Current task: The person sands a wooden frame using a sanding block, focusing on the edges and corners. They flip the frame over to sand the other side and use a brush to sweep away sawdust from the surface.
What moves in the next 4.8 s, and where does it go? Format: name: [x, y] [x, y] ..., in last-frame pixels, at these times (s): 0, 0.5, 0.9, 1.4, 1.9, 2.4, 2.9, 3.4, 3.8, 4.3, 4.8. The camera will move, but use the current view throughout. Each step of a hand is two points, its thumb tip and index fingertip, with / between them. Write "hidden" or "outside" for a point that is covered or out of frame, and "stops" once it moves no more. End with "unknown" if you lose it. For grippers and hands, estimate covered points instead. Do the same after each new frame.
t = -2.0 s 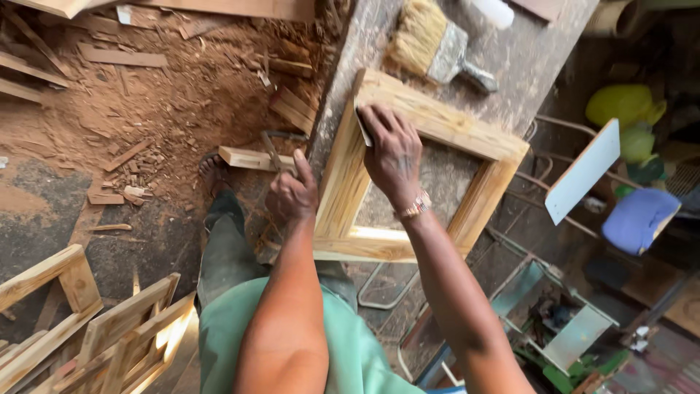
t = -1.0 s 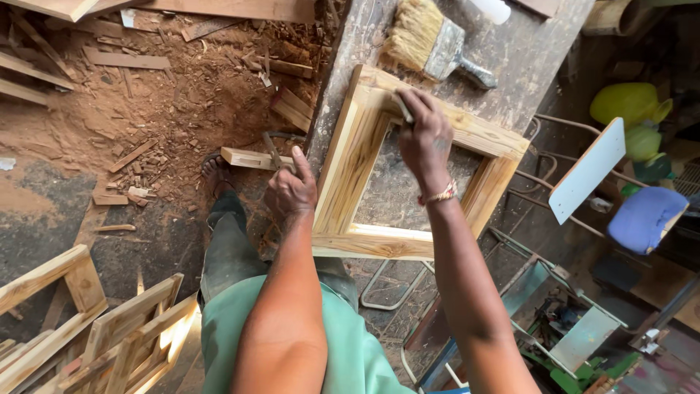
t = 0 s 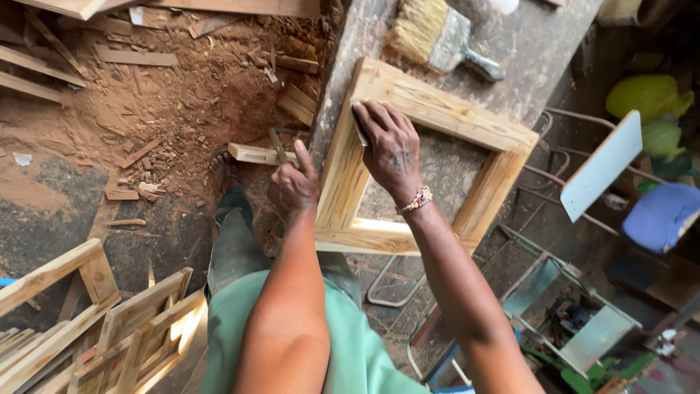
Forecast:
dark sanding block: [362, 125] [380, 119] [383, 120] [383, 121] [378, 126] [396, 169] [410, 125] [434, 113] [467, 136] [448, 140] [429, 134]
left hand: [300, 143]/[302, 171] [299, 143]/[304, 171] [298, 143]/[303, 170] [298, 143]/[303, 169] [297, 143]/[301, 168] [293, 143]/[296, 171] [286, 142]/[286, 166] [283, 144]/[282, 171] [282, 143]/[279, 169] [281, 144]/[280, 175] [274, 138]/[269, 170]
right hand: [368, 121]/[356, 104] [394, 114]/[376, 103] [383, 112]/[372, 101] [392, 116]/[378, 106] [383, 126]/[368, 112] [388, 165]/[382, 150] [415, 120]/[412, 105] [438, 121]/[439, 97] [463, 130]/[459, 114] [458, 142]/[452, 124] [433, 146]/[429, 125]

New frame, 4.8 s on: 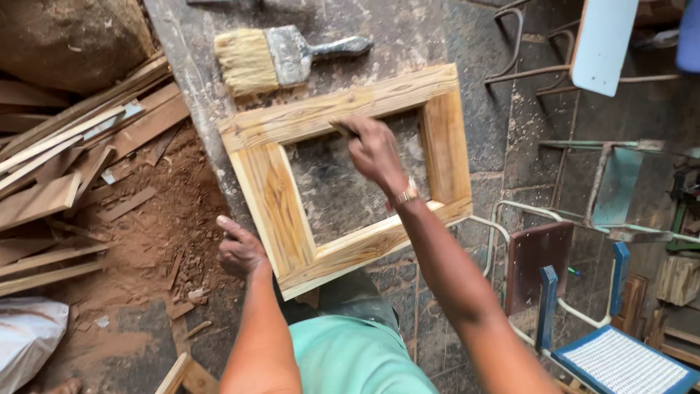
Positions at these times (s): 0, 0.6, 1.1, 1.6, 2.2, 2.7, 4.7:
rectangular wooden frame with dark knots: [352, 177] [352, 177] [352, 177] [352, 177] [352, 177] [352, 177] [467, 180]
dark sanding block: [346, 129] [458, 225] [469, 259] [443, 267] [415, 280] [422, 296] hidden
left hand: [221, 216]/[245, 239] [200, 208]/[228, 231] [194, 214]/[215, 228] [244, 327]/[247, 344] [189, 294]/[189, 304] [278, 258]/[266, 251] [419, 134]/[456, 102]
right hand: [357, 138]/[341, 121] [460, 225]/[456, 208] [474, 260]/[473, 249] [445, 264]/[443, 256] [415, 276]/[415, 267] [423, 293]/[425, 280] unknown

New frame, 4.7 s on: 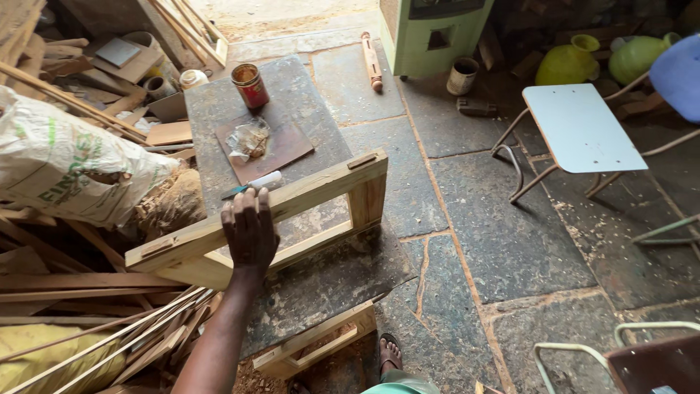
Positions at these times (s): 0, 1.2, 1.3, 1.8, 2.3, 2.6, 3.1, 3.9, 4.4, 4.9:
rectangular wooden frame with dark knots: [279, 224] [311, 274] stops
dark sanding block: hidden outside outside outside outside [491, 386] [491, 386] [441, 316] [304, 317] [293, 333]
left hand: [268, 214]/[260, 190] [297, 247]/[294, 221] [301, 249]/[296, 222] [310, 261]/[303, 243] [350, 372]/[348, 367] [351, 372]/[350, 369] [354, 369]/[350, 356] [329, 387]/[324, 366] outside outside

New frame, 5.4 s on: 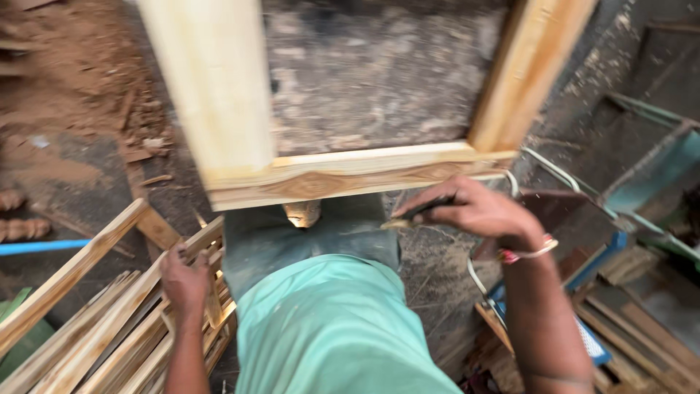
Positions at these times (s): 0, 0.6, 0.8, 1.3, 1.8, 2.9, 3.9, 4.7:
rectangular wooden frame with dark knots: [372, 71] [372, 71] [372, 71] [372, 71] [371, 28] [265, 308] [266, 326] [252, 316]
dark sanding block: [418, 211] [475, 241] [496, 245] [534, 251] [524, 251] [412, 278] [375, 295] [365, 319]
left hand: [207, 252]/[184, 246] [226, 230]/[216, 223] [257, 243]/[252, 236] [388, 263]/[363, 212] [350, 151]/[368, 102] [315, 333]/[287, 303] [275, 324]/[272, 319] [255, 313]/[249, 309]
right hand: [431, 219]/[400, 211] [470, 244]/[453, 231] [489, 242]/[471, 229] [520, 240]/[508, 225] [513, 241]/[499, 225] [430, 268]/[410, 268] [376, 296]/[376, 282] [363, 322]/[367, 305]

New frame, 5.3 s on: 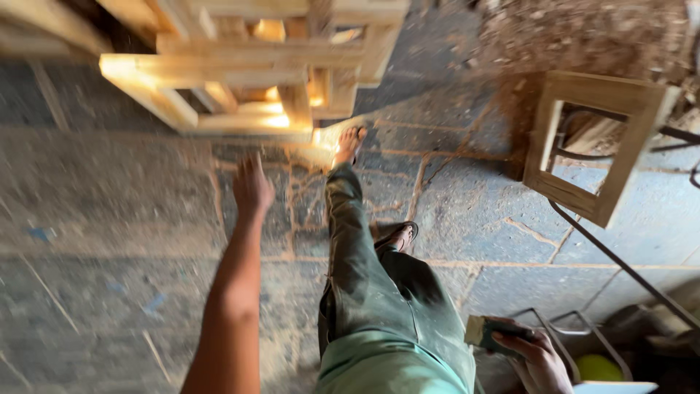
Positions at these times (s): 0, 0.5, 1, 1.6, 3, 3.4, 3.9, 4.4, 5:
dark sanding block: [494, 334] [541, 348] outside outside stops
plain rectangular wooden frame: [596, 146] [596, 146] [596, 146] [596, 146] [654, 177] outside outside outside outside
left hand: [265, 167]/[253, 138] [375, 186]/[367, 150] [584, 184]/[606, 160] [621, 171]/[615, 158] outside outside outside outside outside
right hand: [501, 336]/[493, 324] [537, 343]/[528, 321] outside/[696, 342] outside outside outside outside outside outside

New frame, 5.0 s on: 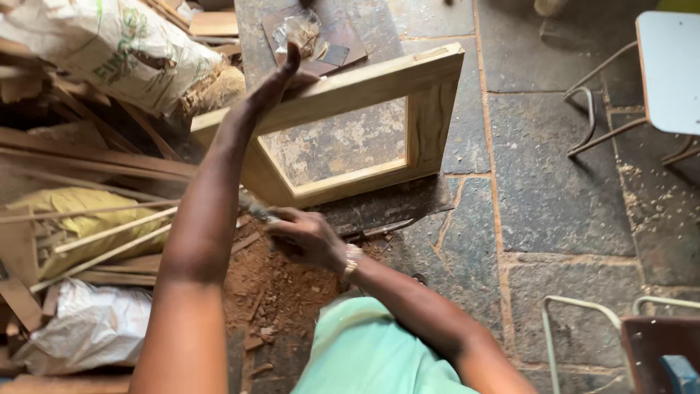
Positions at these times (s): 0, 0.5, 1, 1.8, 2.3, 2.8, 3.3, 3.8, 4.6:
wide paintbrush: [249, 205] [265, 202] [416, 199] [415, 166] [299, 199] [356, 198] [316, 207] [333, 193] [312, 188]
plain rectangular wooden frame: [334, 137] [331, 130] [323, 135] [325, 137] [336, 145] [331, 147] [322, 142] [320, 144] [320, 149]
left hand: [293, 53]/[318, 76] [307, 69]/[319, 77] [328, 76]/[325, 72] [330, 88]/[323, 81] [324, 84]/[319, 81] [345, 118]/[328, 82] [355, 121]/[334, 79] [353, 122]/[331, 76] [349, 116]/[328, 75]
right hand: [289, 226]/[285, 220] [303, 228]/[299, 222] [422, 212]/[423, 221] [426, 201]/[428, 205] [326, 224]/[324, 218] [350, 219]/[347, 221] [334, 219]/[335, 219] [351, 195]/[354, 195] [359, 186]/[361, 190]

